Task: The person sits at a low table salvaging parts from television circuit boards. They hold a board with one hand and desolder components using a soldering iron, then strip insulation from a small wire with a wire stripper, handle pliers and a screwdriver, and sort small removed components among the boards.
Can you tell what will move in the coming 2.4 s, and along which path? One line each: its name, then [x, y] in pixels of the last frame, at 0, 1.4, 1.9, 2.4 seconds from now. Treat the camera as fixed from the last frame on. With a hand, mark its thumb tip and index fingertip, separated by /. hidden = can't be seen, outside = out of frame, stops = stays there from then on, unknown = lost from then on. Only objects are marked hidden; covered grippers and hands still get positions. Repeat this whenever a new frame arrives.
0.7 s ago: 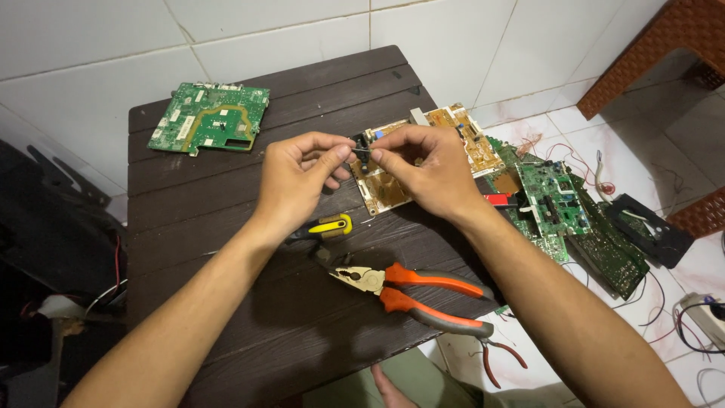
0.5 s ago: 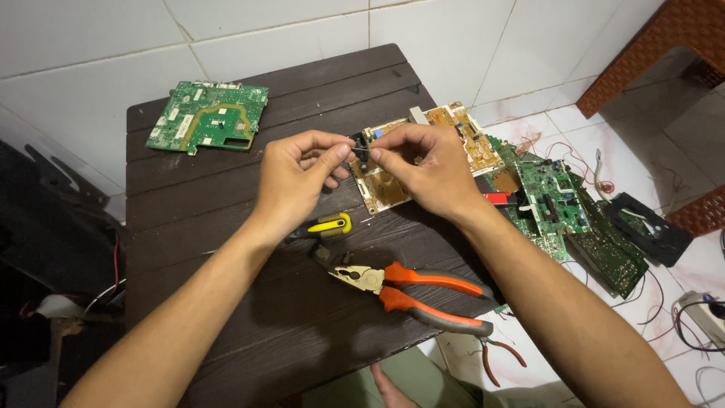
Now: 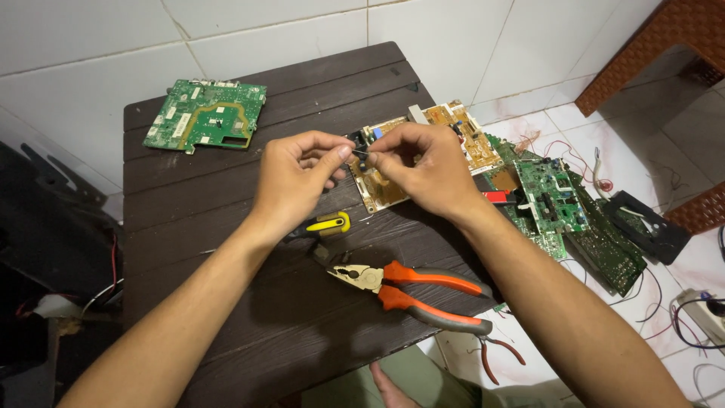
small thin wire piece: [359, 152] [472, 219] [442, 236] [430, 238]
left hand: [347, 150]/[348, 144] [398, 221]/[405, 214] [396, 218]/[403, 218] [399, 229]/[398, 226]
right hand: [374, 158]/[371, 152] [477, 237]/[474, 220] [458, 252]/[450, 239] [447, 258]/[440, 243]

